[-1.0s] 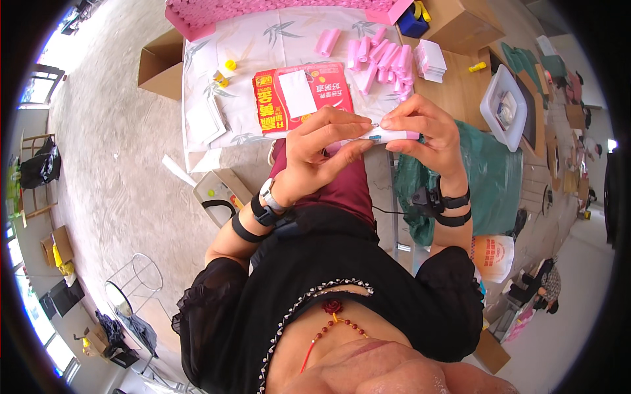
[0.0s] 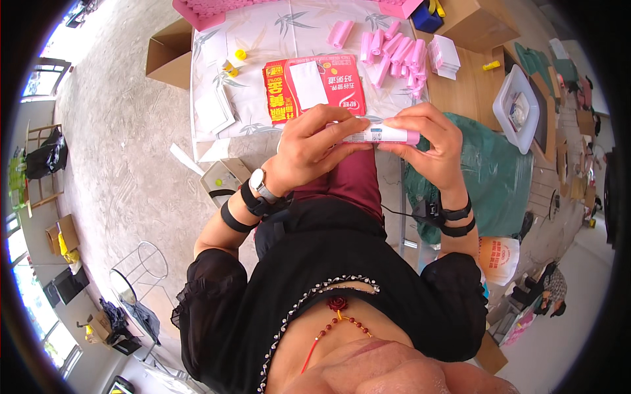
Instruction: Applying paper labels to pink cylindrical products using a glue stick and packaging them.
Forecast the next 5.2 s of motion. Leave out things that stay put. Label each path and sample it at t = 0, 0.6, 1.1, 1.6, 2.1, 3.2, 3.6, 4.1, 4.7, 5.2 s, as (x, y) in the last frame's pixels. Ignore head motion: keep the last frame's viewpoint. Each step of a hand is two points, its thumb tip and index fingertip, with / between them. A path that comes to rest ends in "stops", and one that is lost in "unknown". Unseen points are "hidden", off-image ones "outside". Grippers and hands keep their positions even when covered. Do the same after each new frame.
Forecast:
pink roll with printed label: (373, 132) (365, 129) (363, 125) (348, 116) (345, 111) outside hidden hidden hidden hidden
left hand: (358, 147)/(361, 122) (351, 140)/(339, 121) (345, 136)/(332, 119) (335, 129)/(344, 105) (329, 123)/(335, 101) outside outside (347, 45)/(340, 35) (335, 38)/(328, 34) (326, 37)/(336, 37)
right hand: (383, 149)/(388, 121) (377, 141)/(400, 123) (373, 137)/(393, 117) (356, 128)/(354, 105) (361, 122)/(364, 101) (339, 99)/(353, 79) (354, 98)/(364, 85) (352, 101)/(359, 88) (366, 106)/(372, 94) (362, 91)/(372, 78)

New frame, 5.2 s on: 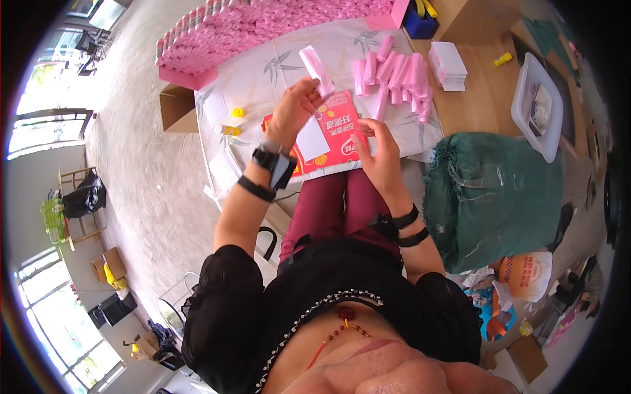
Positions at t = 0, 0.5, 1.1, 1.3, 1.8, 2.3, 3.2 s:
plain pink roll: (317, 71) (293, 166) (309, 147) (308, 137) stops
left hand: (307, 82)/(319, 78) (297, 172)/(294, 156) (300, 154)/(297, 146) (300, 145)/(297, 138) (300, 148)/(300, 143) (300, 151)/(298, 144) (308, 147)/(309, 141)
right hand: (353, 139)/(361, 123) (316, 172)/(317, 157) (330, 147)/(325, 136) (329, 136)/(324, 126) stops

